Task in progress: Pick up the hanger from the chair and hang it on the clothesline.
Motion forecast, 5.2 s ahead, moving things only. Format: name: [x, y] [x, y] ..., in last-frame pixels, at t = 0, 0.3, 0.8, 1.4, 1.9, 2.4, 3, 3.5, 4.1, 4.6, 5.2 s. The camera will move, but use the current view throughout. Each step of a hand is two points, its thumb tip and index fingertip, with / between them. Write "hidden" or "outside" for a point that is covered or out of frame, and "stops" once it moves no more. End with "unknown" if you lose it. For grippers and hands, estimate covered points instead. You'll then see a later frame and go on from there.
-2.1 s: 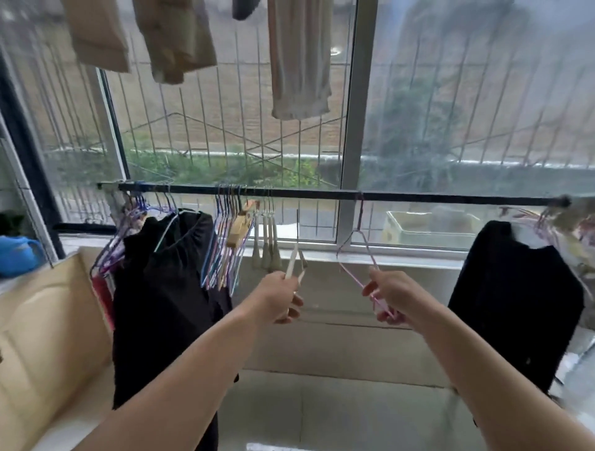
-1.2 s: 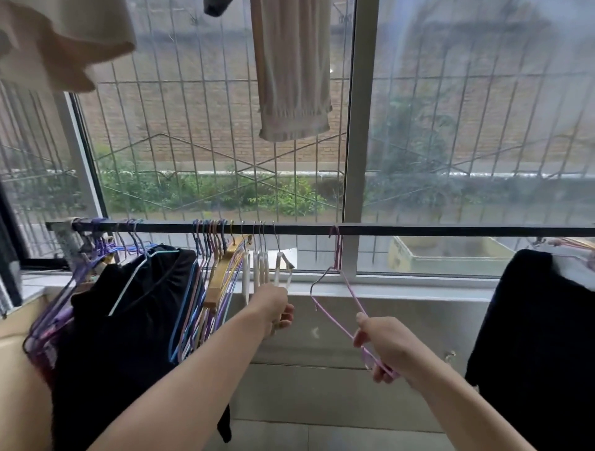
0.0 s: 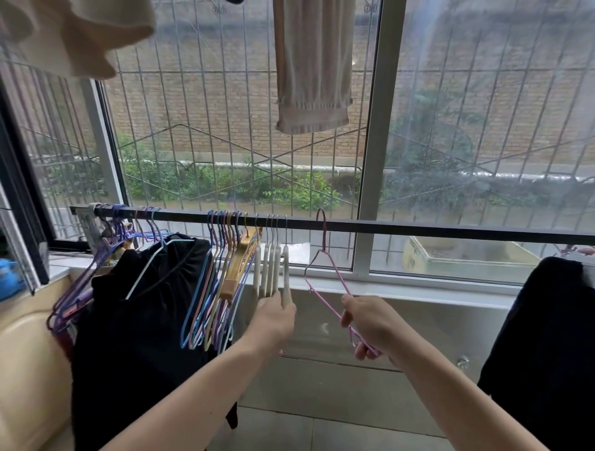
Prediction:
white plastic hanger: [286, 275] [283, 278] [269, 278] [269, 278] hidden hidden hidden hidden hidden hidden hidden
bright pink hanger: [333, 289] [313, 280] [280, 273] [281, 282] stops
left hand: [288, 302]/[290, 298] [269, 310]/[268, 321] [229, 306]/[238, 301] outside unknown
right hand: [349, 297]/[346, 326] [323, 291]/[319, 311] [264, 294]/[276, 306] [235, 388]/[240, 367] unknown

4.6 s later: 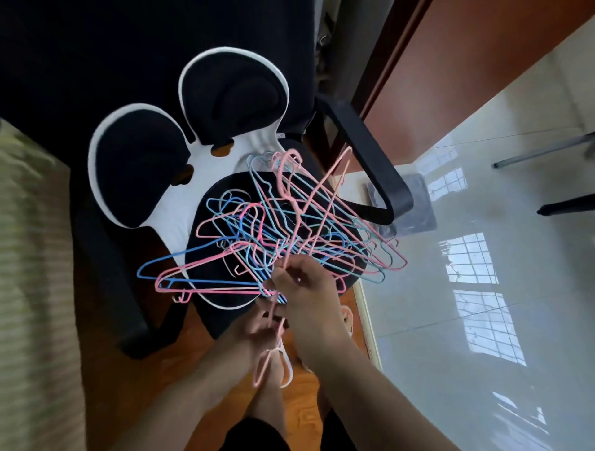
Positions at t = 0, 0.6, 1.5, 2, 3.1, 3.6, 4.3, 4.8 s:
light pink hanger: [299, 237] [215, 236] [216, 231] [207, 235] outside hidden hidden hidden
light pink hanger: [342, 212] [342, 212] [326, 207] [318, 203] hidden hidden hidden hidden
left hand: [270, 345]/[285, 321] [196, 331]/[197, 308] [207, 321]/[207, 304] [194, 321]/[193, 305] [444, 294]/[458, 259] unknown
right hand: [276, 270]/[273, 272] [382, 270]/[387, 244] [359, 259]/[384, 239] [359, 257]/[380, 234] outside unknown

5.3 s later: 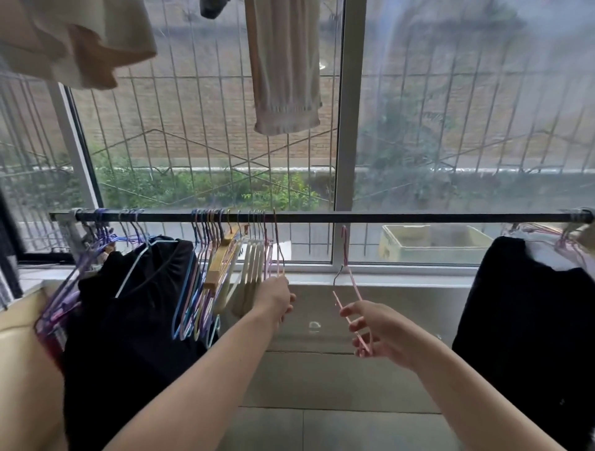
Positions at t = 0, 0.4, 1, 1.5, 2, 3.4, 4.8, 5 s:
light pink hanger: [281, 268] [270, 262] [249, 279] [249, 279] [249, 279] hidden hidden hidden
light pink hanger: [351, 302] [337, 297] [299, 272] [269, 278] [268, 261] hidden hidden hidden
left hand: [283, 281]/[290, 284] [273, 285]/[282, 287] [223, 312]/[224, 297] [180, 332]/[183, 317] [176, 365]/[186, 355] unknown
right hand: [346, 315]/[342, 319] [334, 312]/[329, 317] [294, 275]/[290, 284] [261, 287]/[266, 301] [247, 300]/[254, 280] unknown

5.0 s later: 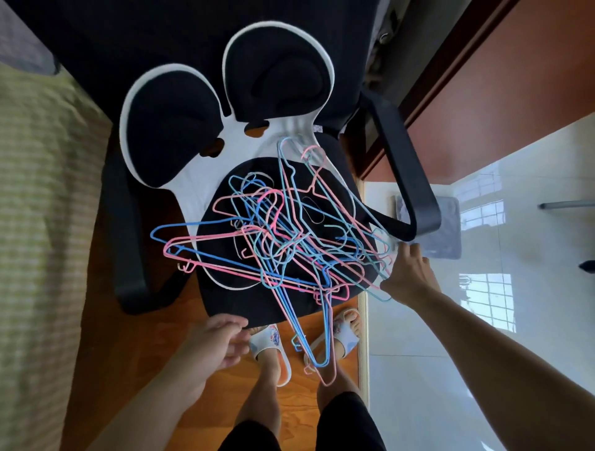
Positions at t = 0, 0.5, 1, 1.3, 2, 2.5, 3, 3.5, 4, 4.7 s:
light blue hanger: [338, 209] [350, 208] [284, 243] [247, 240] [197, 252] [195, 248] [191, 253] [198, 256] [206, 248] [403, 108]
pale teal hanger: hidden [329, 224] [329, 224] [329, 224] [329, 224] [323, 219] [323, 212] [332, 213] [330, 214] hidden
left hand: [236, 328]/[246, 325] [246, 322]/[255, 320] [311, 330]/[298, 296] [261, 324]/[260, 302] [198, 330]/[193, 304] [200, 324]/[194, 301] [197, 325]/[192, 303] [204, 329]/[199, 307] [209, 329]/[203, 305] [306, 340]/[355, 283]
right hand: [377, 286]/[398, 246] [378, 295]/[405, 258] [279, 371]/[292, 337] [235, 387]/[233, 356] [362, 298]/[378, 256] [374, 280]/[385, 249] [360, 274]/[386, 250] [381, 275]/[400, 255] [372, 289]/[395, 261] [579, 416]/outside

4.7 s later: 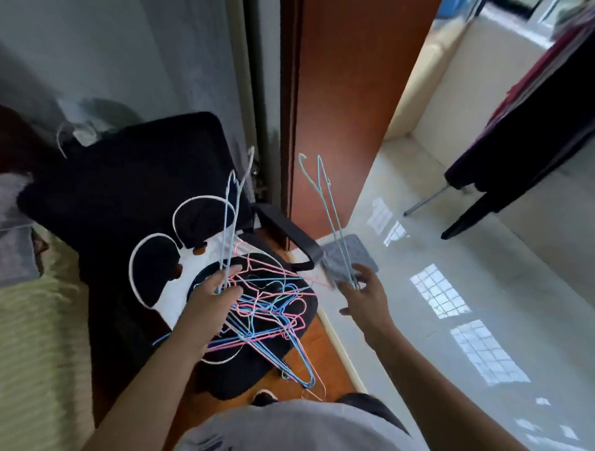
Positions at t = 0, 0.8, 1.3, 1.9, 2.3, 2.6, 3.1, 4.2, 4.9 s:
light blue hanger: [230, 228] outside outside outside outside outside outside outside hidden
pale teal hanger: [335, 223] outside outside outside outside outside outside outside hidden
left hand: [241, 286]/[245, 264] outside outside outside outside outside outside outside [514, 322]/[517, 314]
right hand: [339, 278]/[348, 268] outside outside outside outside outside outside outside [534, 257]/[552, 268]

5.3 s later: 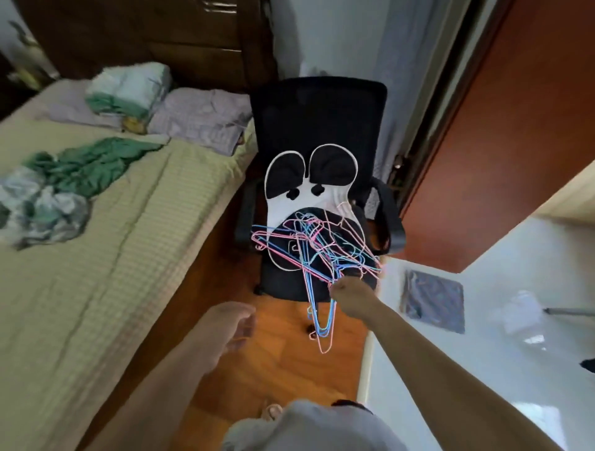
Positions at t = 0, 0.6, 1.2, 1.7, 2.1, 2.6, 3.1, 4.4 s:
pink hanger: [355, 237] [355, 237] [355, 237] [353, 233] [355, 223] [326, 216] [288, 218] [281, 217]
left hand: [252, 311]/[258, 312] [277, 257]/[281, 260] [294, 251]/[299, 253] [288, 253]/[293, 255] [289, 254]/[294, 256] [330, 232]/[324, 241] [267, 248]/[274, 235] [271, 248]/[275, 235]
right hand: [336, 292]/[334, 298] [366, 279]/[365, 285] [366, 276]/[381, 259] [377, 270]/[379, 259] [369, 261]/[378, 251] [310, 255]/[317, 252] [323, 277]/[321, 276] [342, 302]/[341, 306]

